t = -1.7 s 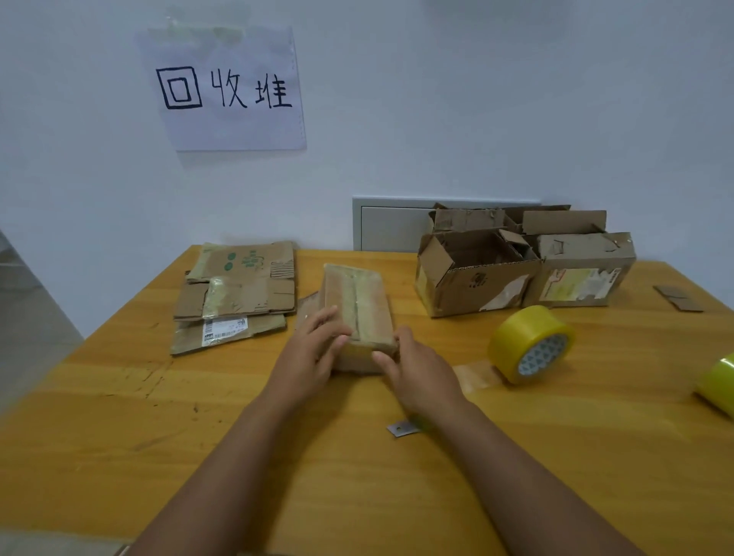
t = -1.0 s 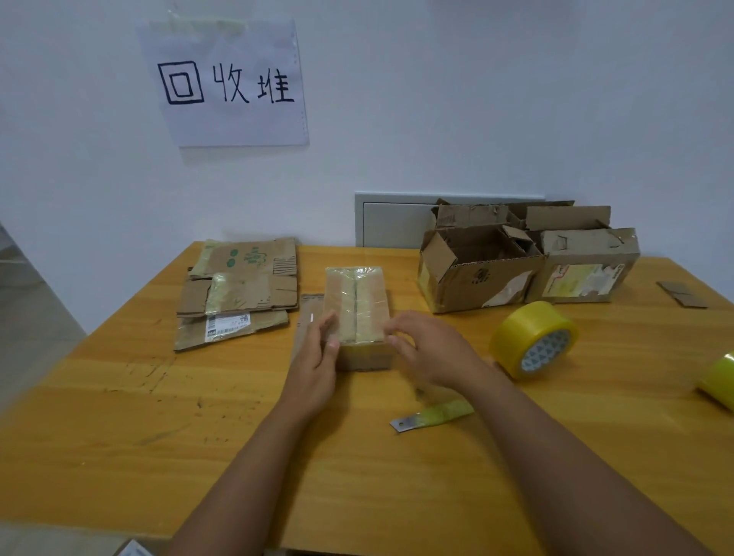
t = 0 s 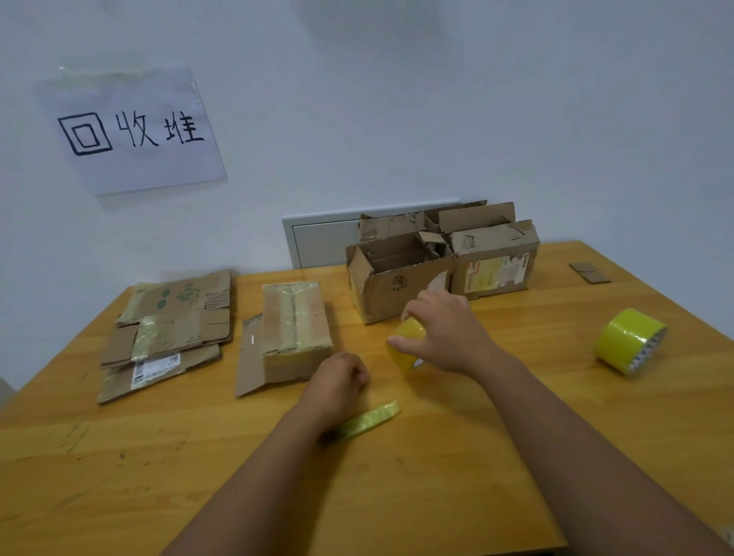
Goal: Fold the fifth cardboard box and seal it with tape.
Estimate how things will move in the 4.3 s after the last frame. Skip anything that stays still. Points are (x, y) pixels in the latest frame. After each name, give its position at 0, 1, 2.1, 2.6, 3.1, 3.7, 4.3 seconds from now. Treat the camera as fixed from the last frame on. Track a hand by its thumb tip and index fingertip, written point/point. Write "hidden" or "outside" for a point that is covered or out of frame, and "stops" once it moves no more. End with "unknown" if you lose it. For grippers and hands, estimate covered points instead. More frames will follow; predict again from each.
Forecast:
translucent yellow tape roll: (414, 342) (371, 320) (354, 335) (352, 339) (354, 339) (369, 334) (438, 336)
left hand: (359, 373)/(366, 378) (277, 352)/(281, 339) (252, 335)/(244, 333) (257, 346)/(257, 336) (282, 371)/(289, 348) (329, 365)/(313, 351) (307, 360)/(308, 353)
right hand: (388, 334)/(402, 319) (355, 316)/(368, 302) (344, 327)/(345, 309) (336, 327)/(338, 313) (334, 325)/(333, 312) (372, 345)/(381, 301) (453, 337)/(468, 310)

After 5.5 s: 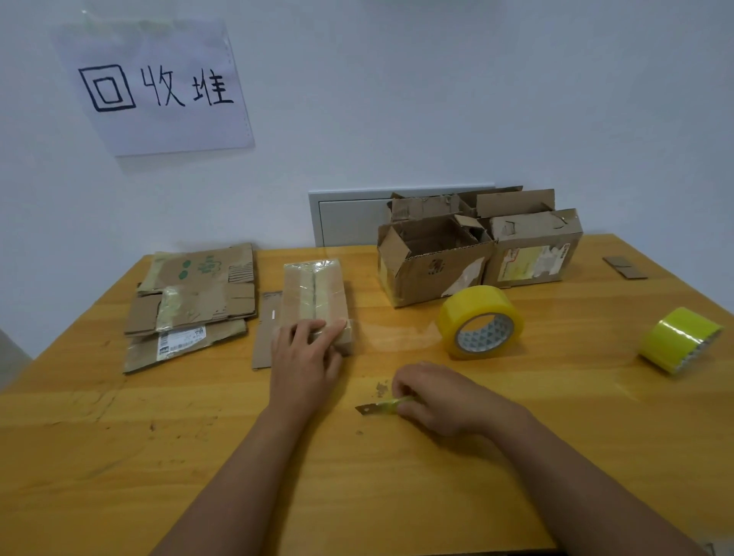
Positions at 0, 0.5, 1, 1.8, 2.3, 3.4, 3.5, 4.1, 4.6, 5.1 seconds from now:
blade with yellow taped handle: (396, 406) (386, 317) (382, 338) (380, 377) (387, 396) stops
left hand: (331, 348)/(336, 321) (333, 341)/(337, 324) (336, 338)/(336, 321) (334, 340)/(337, 320) (328, 344)/(337, 320) (330, 335)/(335, 319) (330, 335)/(337, 319) (334, 343)/(332, 327) (302, 330)/(291, 307) (309, 343)/(307, 333)
right hand: (395, 406)/(396, 401) (385, 314)/(384, 304) (387, 344)/(377, 332) (383, 372)/(371, 370) (384, 330)/(383, 344) (378, 357)/(379, 357) (377, 360)/(376, 346) (349, 350)/(353, 315) (348, 329)/(348, 306) (337, 342)/(341, 326)

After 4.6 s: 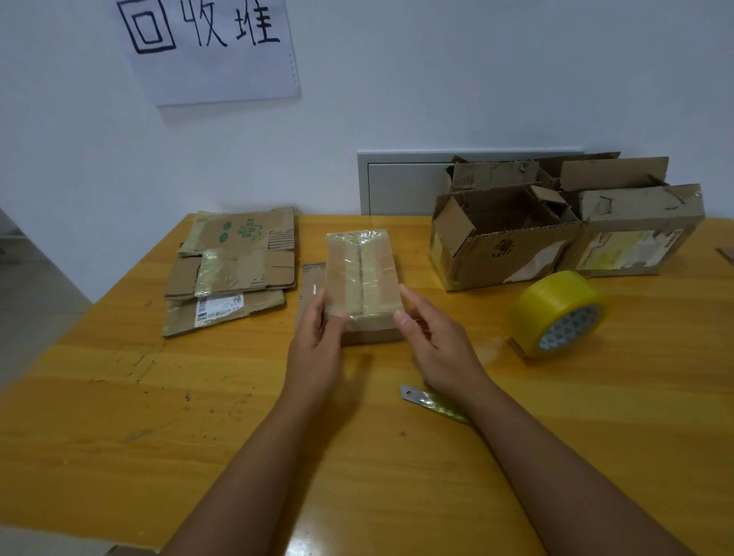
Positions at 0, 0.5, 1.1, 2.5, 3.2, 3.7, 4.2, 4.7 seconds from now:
small plain brown cardboard box: (361, 285) (364, 286) (366, 288) (370, 288) (376, 288) stops
left hand: (345, 312)/(333, 284) (351, 326)/(349, 314) (326, 328)/(335, 303) (363, 323)/(363, 307) (372, 332)/(374, 317) (356, 326)/(357, 311) (344, 331)/(353, 318) (341, 313)/(347, 296)
right hand: (396, 316)/(397, 288) (382, 327)/(388, 310) (415, 322)/(396, 299) (392, 322)/(386, 310) (397, 328)/(392, 308) (412, 324)/(405, 316) (411, 323)/(403, 315) (401, 313)/(418, 280)

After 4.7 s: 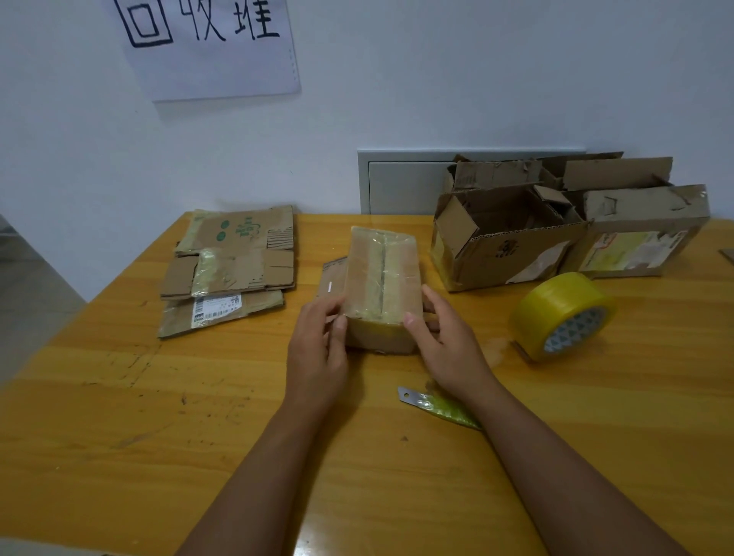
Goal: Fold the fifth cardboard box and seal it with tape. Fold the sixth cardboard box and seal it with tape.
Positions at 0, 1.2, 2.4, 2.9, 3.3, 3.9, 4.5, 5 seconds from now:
small plain brown cardboard box: (380, 290) (471, 344) (432, 354) (489, 355) (460, 309) (358, 280) (386, 198) (387, 191)
left hand: (342, 315)/(348, 297) (287, 332)/(289, 340) (339, 323)/(277, 284) (318, 318)/(282, 264) (299, 281)/(267, 249) (315, 297)/(297, 267) (349, 241)/(324, 230) (365, 227)/(332, 219)
right hand: (403, 314)/(420, 281) (432, 311)/(450, 328) (392, 335)/(437, 284) (433, 308)/(440, 270) (468, 260)/(458, 250) (437, 291)/(439, 278) (407, 354)/(415, 311) (405, 354)/(413, 313)

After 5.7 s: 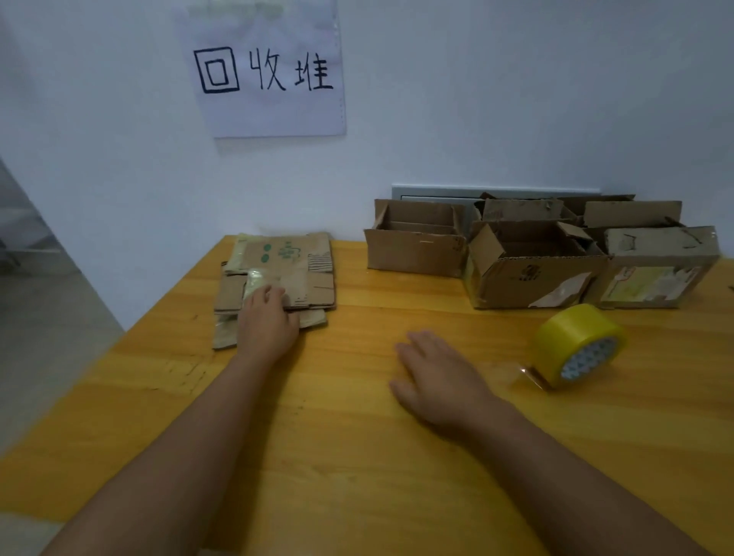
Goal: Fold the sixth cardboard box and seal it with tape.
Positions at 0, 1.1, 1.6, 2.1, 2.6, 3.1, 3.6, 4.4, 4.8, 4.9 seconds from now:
cardboard box with green print: (279, 273) (276, 216) (356, 301) (351, 325) (356, 317) (353, 314) (337, 312) (358, 294) (358, 306) (362, 310)
left hand: (294, 312)/(280, 287) (241, 246)/(243, 222) (265, 307)/(258, 290) (307, 344)/(273, 310) (324, 355)/(280, 304) (310, 326)/(317, 317) (295, 318)/(294, 300) (247, 285)/(298, 263) (268, 300)/(285, 265) (314, 316)/(284, 257)
right hand: (393, 376)/(397, 335) (341, 400)/(344, 360) (419, 310)/(466, 268) (412, 330)/(439, 282) (434, 329)/(433, 278) (427, 319)/(419, 307) (438, 321)/(438, 293) (437, 323)/(424, 287) (430, 321)/(425, 285) (422, 322)/(431, 259)

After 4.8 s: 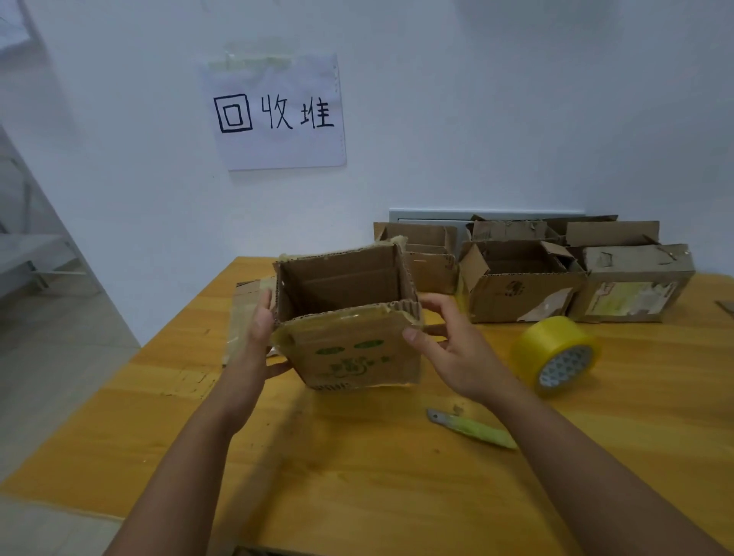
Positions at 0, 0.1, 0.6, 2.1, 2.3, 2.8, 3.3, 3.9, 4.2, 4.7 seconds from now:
cardboard box with green print: (347, 316) (350, 320) (358, 322) (357, 340) (353, 338) (348, 366) (361, 356) (369, 354) stops
left hand: (267, 308)/(285, 281) (305, 322)/(284, 274) (317, 311)/(321, 309) (314, 324)/(303, 293) (308, 311)/(297, 283) (303, 340)/(287, 319) (317, 329)/(323, 308) (382, 322)/(374, 297) (382, 326)/(373, 302) (395, 332)/(381, 301)
right hand: (409, 329)/(408, 298) (402, 330)/(411, 275) (413, 314)/(397, 301) (383, 326)/(393, 286) (386, 316)/(393, 282) (376, 345)/(386, 306) (397, 341)/(397, 305) (402, 342)/(404, 306) (398, 345)/(405, 302) (451, 332)/(463, 289)

